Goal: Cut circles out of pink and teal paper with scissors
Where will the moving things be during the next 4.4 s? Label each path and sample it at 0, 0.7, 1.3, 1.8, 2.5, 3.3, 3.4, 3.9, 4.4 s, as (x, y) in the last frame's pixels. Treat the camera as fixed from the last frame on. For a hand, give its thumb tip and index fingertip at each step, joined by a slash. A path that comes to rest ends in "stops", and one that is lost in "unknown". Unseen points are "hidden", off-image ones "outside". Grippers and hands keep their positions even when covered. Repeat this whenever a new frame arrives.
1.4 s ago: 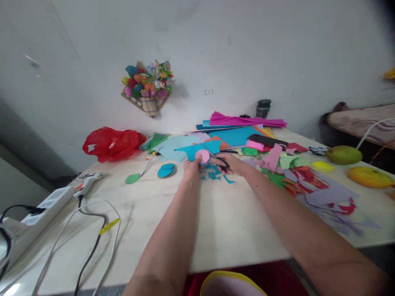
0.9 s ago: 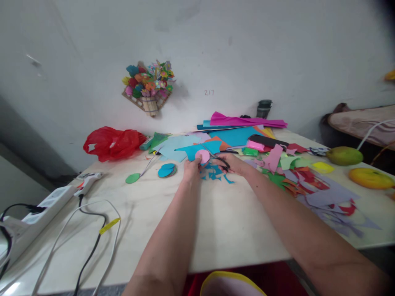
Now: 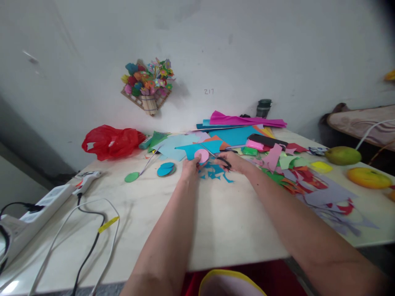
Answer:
black-handled scissors: (219, 160) (220, 160) (221, 160) (222, 160) (223, 160) (225, 161) (225, 161) (226, 162) (235, 161)
teal paper sheet: (197, 148) (199, 148) (200, 148) (202, 149) stops
right hand: (211, 164)/(220, 164) (212, 161)/(222, 166) (214, 164)/(223, 166) (217, 165)/(226, 164) (220, 165)/(231, 162) (223, 164)/(234, 165) (223, 164)/(234, 165) (222, 168)/(232, 166) (233, 165)/(238, 167)

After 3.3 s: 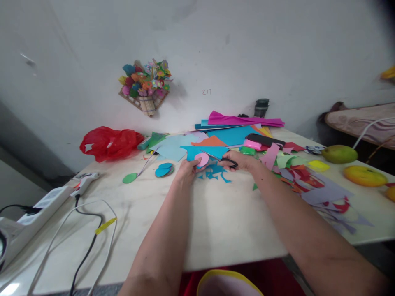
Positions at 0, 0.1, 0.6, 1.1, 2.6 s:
black-handled scissors: (223, 161) (223, 161) (223, 162) (232, 161) (212, 149)
right hand: (220, 163)/(231, 165) (220, 164)/(231, 165) (220, 167)/(230, 166) (231, 165)/(236, 167) (207, 157)/(206, 148)

